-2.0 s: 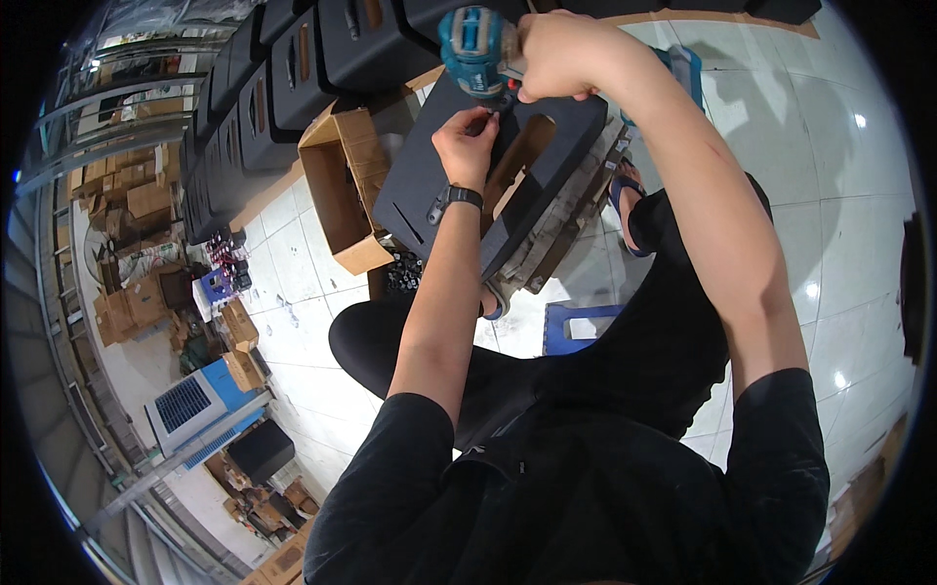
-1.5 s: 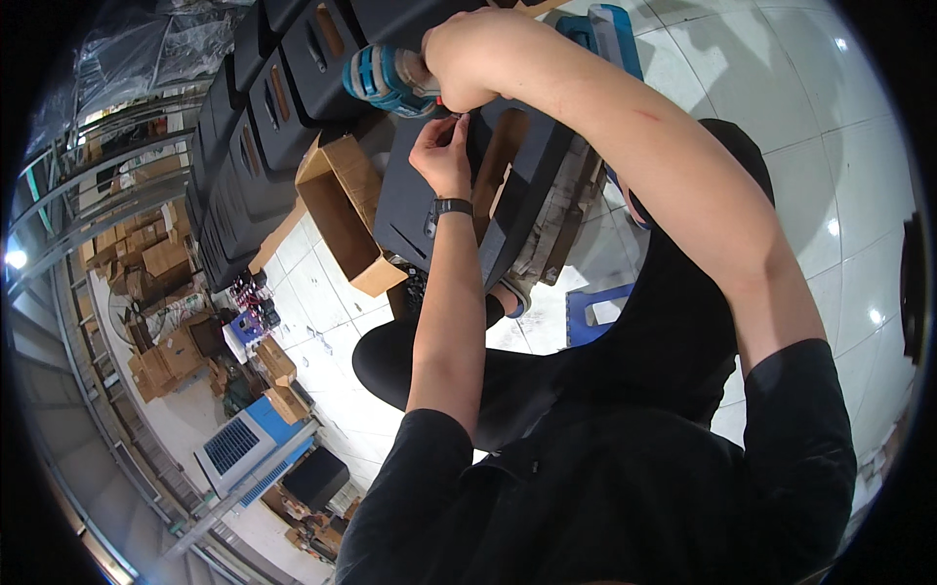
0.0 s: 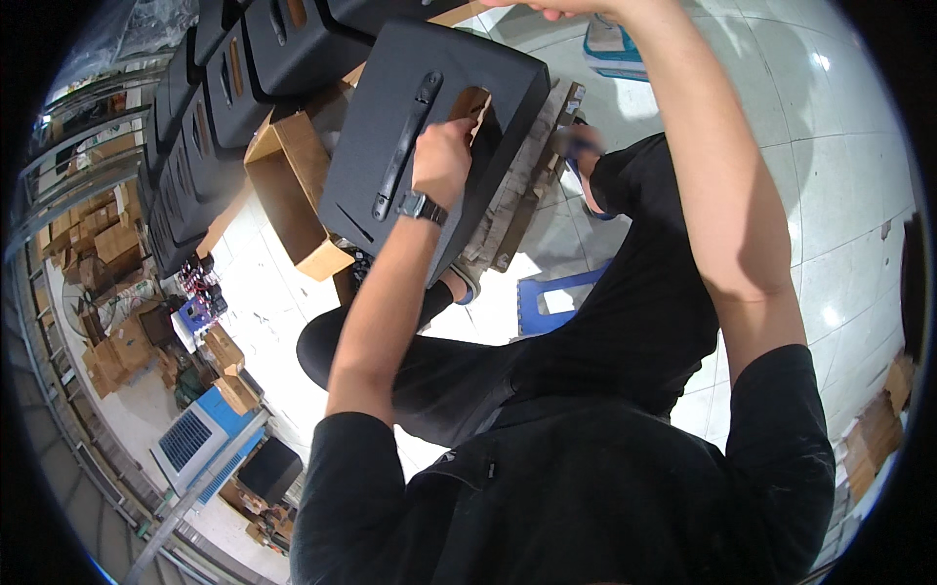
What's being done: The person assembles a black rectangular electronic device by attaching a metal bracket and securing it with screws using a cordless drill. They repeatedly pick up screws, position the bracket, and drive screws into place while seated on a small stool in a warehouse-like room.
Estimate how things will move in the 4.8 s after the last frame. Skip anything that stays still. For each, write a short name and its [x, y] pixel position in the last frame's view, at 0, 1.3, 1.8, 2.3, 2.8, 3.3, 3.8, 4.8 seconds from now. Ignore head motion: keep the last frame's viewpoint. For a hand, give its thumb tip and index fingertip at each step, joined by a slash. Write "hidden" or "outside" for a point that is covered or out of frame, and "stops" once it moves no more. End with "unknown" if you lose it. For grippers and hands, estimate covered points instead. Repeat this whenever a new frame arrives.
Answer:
teal cordless drill: [612, 47] outside outside [420, 6] [413, 17] [388, 24] [370, 33] [347, 42]
small screw: hidden [385, 112] [365, 98] [370, 101] [379, 104] [401, 98] stops
left hand: [453, 143]/[462, 133] [393, 114]/[388, 118] [373, 108]/[367, 98] [377, 108]/[369, 99] [380, 110]/[376, 100] [401, 104]/[392, 96] [402, 104]/[394, 98] [398, 98]/[394, 96]
right hand: [474, 13]/outside [471, 33]/[500, 24] [446, 54]/[484, 44] [449, 56]/[488, 46] [457, 70]/[490, 55] [440, 71]/[466, 60] [437, 65]/[457, 60] [426, 70]/[434, 48]

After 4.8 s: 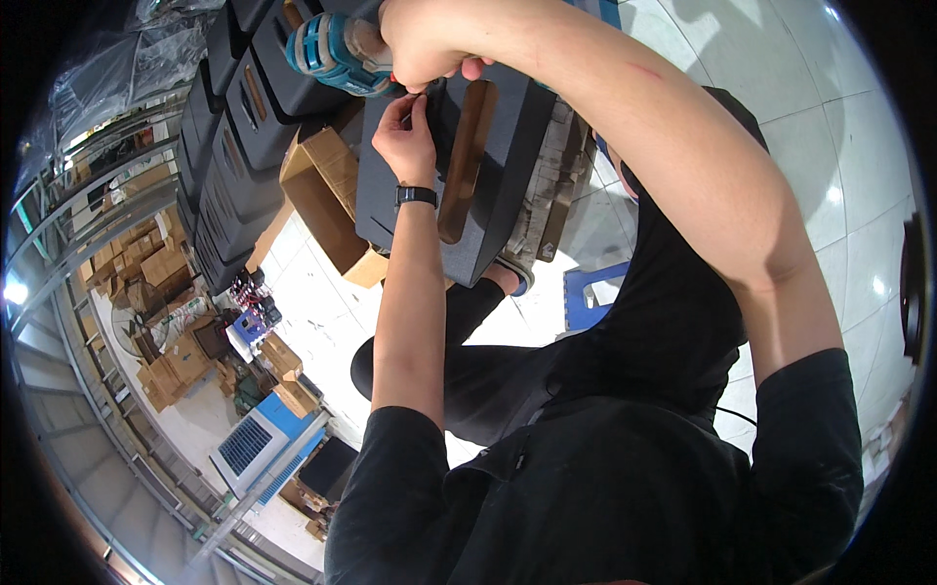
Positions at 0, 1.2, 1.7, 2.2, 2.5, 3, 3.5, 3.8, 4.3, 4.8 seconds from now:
teal cordless drill: [346, 54] [379, 58] [359, 77] [362, 64] [374, 55] [376, 58] [373, 68] [383, 60] [402, 58] outside
small screw: [420, 95] [442, 87] [447, 79] hidden hidden hidden hidden hidden hidden hidden
left hand: [419, 96]/[416, 95] [444, 91]/[435, 86] [451, 87]/[442, 82] [456, 96]/[430, 83] [454, 107]/[437, 100] [455, 106]/[437, 99] [454, 106]/[436, 100] [454, 105]/[436, 99] [455, 105]/[439, 99] [284, 15]/[308, 0]
right hand: [430, 70]/[438, 45] [427, 68]/[459, 44] [397, 88]/[403, 49] [401, 89]/[380, 70] [411, 79]/[405, 57] [422, 68]/[432, 53] [418, 71]/[429, 55] [428, 64]/[438, 46] [439, 51]/[430, 32] [452, 36]/[457, 17]

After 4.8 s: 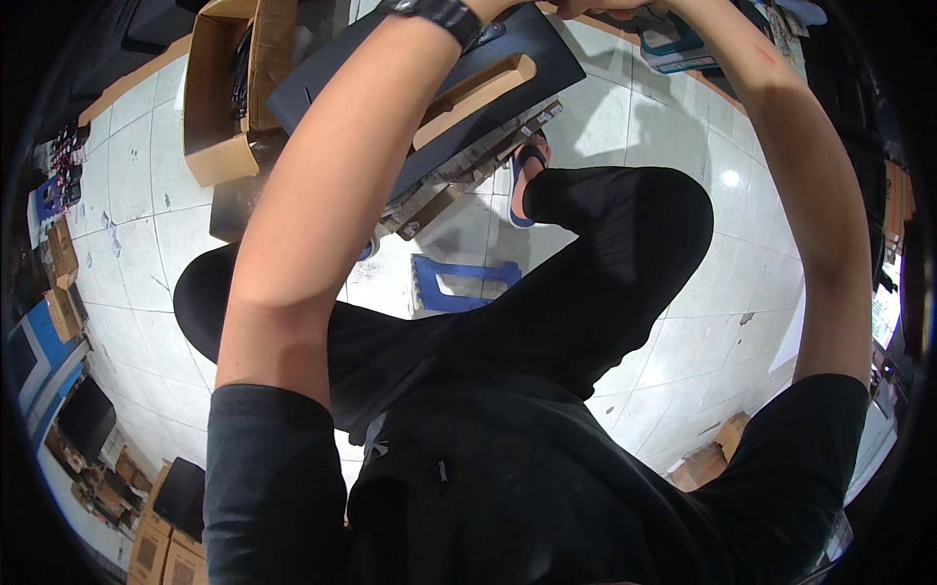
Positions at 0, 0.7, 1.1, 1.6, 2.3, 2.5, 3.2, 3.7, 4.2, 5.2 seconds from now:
teal cordless drill: [674, 47] [657, 45] [659, 42] outside [621, 168] [597, 179] [607, 175] [581, 196] hidden hidden
black speaker cabinet with handle: [451, 85] [451, 85] [451, 85] [451, 85] [430, 86] [439, 87] [453, 100] [440, 105] [427, 107] [444, 104]
left hand: outside outside outside outside [414, 99]/[394, 72] [406, 106]/[384, 81] [427, 98]/[409, 84] [415, 116]/[397, 102] [418, 109]/[397, 99] [375, 89]/[377, 82]
right hand: [580, 23]/[587, 16] [546, 8]/[576, 4] [547, 8]/[575, 3] [565, 35]/[563, 6] [607, 169]/[614, 167] [584, 175]/[586, 180] [573, 207]/[589, 205] [558, 236]/[572, 228] [609, 98]/[614, 72] [438, 117]/[432, 112]

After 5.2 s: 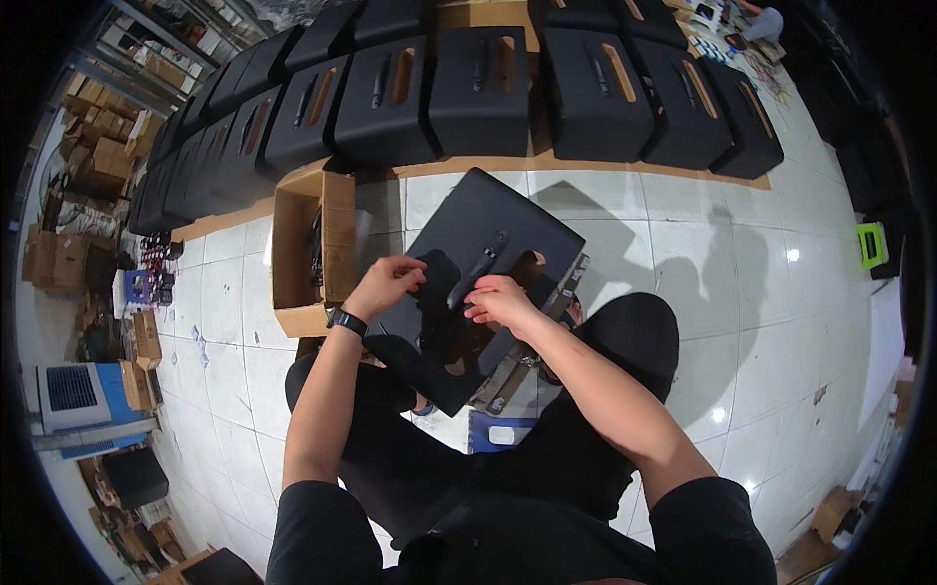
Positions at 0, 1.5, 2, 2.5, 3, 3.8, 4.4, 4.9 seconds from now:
black speaker cabinet with handle: [471, 285] [463, 285] [456, 288] [459, 283] [470, 282] [457, 304] [475, 309] [464, 300]
left hand: [418, 277]/[421, 269] [434, 301]/[411, 269] [436, 297]/[412, 266] [459, 314]/[452, 307] [458, 311]/[447, 306] [449, 330]/[445, 317] [324, 270]/[318, 259] [306, 275]/[308, 277]
right hand: [470, 296]/[467, 291] [488, 332]/[476, 312] [485, 316]/[477, 307] [482, 297]/[487, 313] [475, 291]/[482, 309] [497, 288]/[503, 299] [497, 294]/[518, 325] [481, 292]/[504, 324]

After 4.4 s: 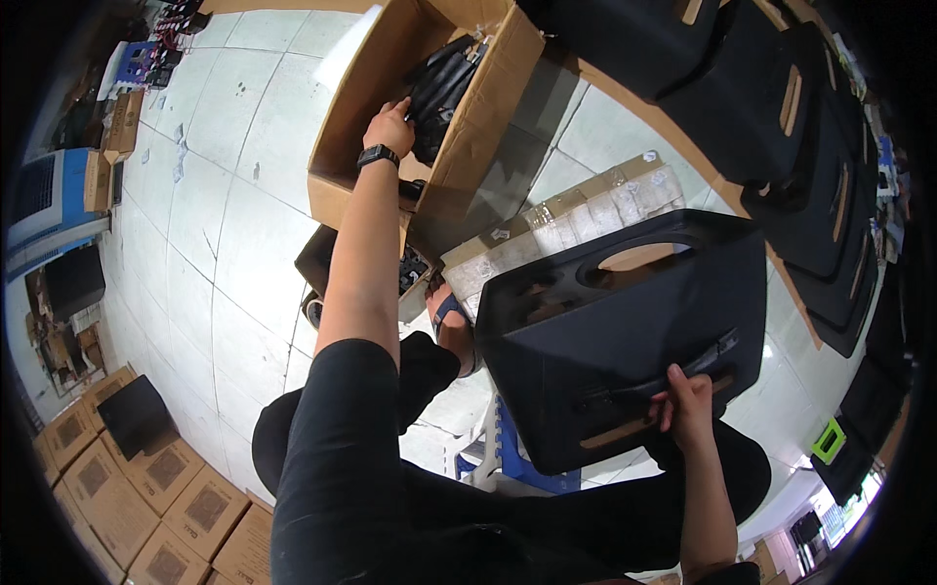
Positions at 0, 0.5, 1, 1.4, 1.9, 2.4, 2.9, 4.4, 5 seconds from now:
teal cordless drill: hidden hidden hidden hidden hidden hidden hidden [670, 399] [690, 392]
black speaker cabinet with handle: [622, 344] [629, 338] [668, 375] [680, 393] [680, 393] [637, 329] [651, 345] [634, 319] [626, 316]
black strap handle with metal ends: [427, 91] [416, 93] [540, 179] [743, 426] [638, 371] [334, 83] hidden hidden hidden
left hand: [413, 121]/[411, 101] [387, 117]/[386, 120] [448, 325]/[468, 306] [626, 478]/[639, 467] [536, 430]/[526, 413] [320, 124]/[323, 112] [540, 208]/[529, 185] [635, 346]/[615, 316] [635, 328]/[624, 298]
right hand: [671, 367]/[660, 406] [663, 358]/[651, 398] [655, 355]/[644, 375] [789, 388]/[749, 426] [680, 402]/[602, 384] [531, 447]/[527, 428] [552, 462]/[550, 434] [658, 398]/[665, 394] [674, 398]/[684, 387]

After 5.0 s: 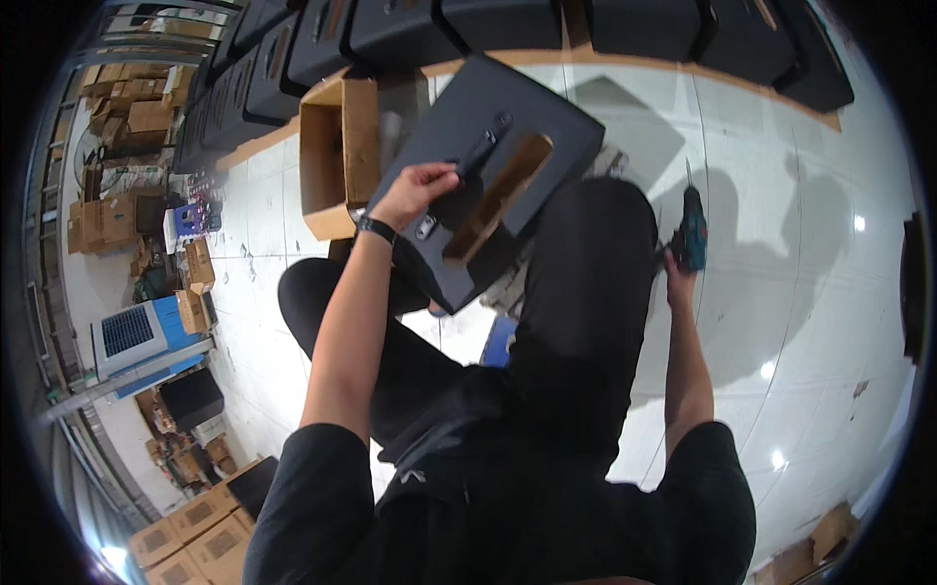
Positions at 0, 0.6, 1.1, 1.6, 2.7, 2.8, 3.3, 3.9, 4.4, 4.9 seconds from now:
teal cordless drill: [690, 237] [826, 139] [616, 49] [607, 74] [582, 78] [577, 76] [535, 54] [527, 39] [512, 53] [528, 57]
black speaker cabinet with handle: [477, 178] [492, 172] [491, 180] [504, 184] [509, 187] stops
left hand: [459, 175]/[460, 168] [484, 168]/[481, 176] [486, 174]/[481, 179] [487, 181]/[491, 169] [492, 175]/[495, 166] [493, 176]/[496, 165] [491, 173]/[495, 162] [494, 171]/[498, 159] stops
right hand: [670, 250]/[680, 236] [810, 132]/[780, 111] [594, 72]/[593, 67] [594, 119]/[596, 92] [575, 124]/[585, 107] [573, 123]/[582, 106] [572, 69]/[541, 49] [562, 86]/[562, 76] [530, 101]/[553, 94] [528, 105]/[550, 105]

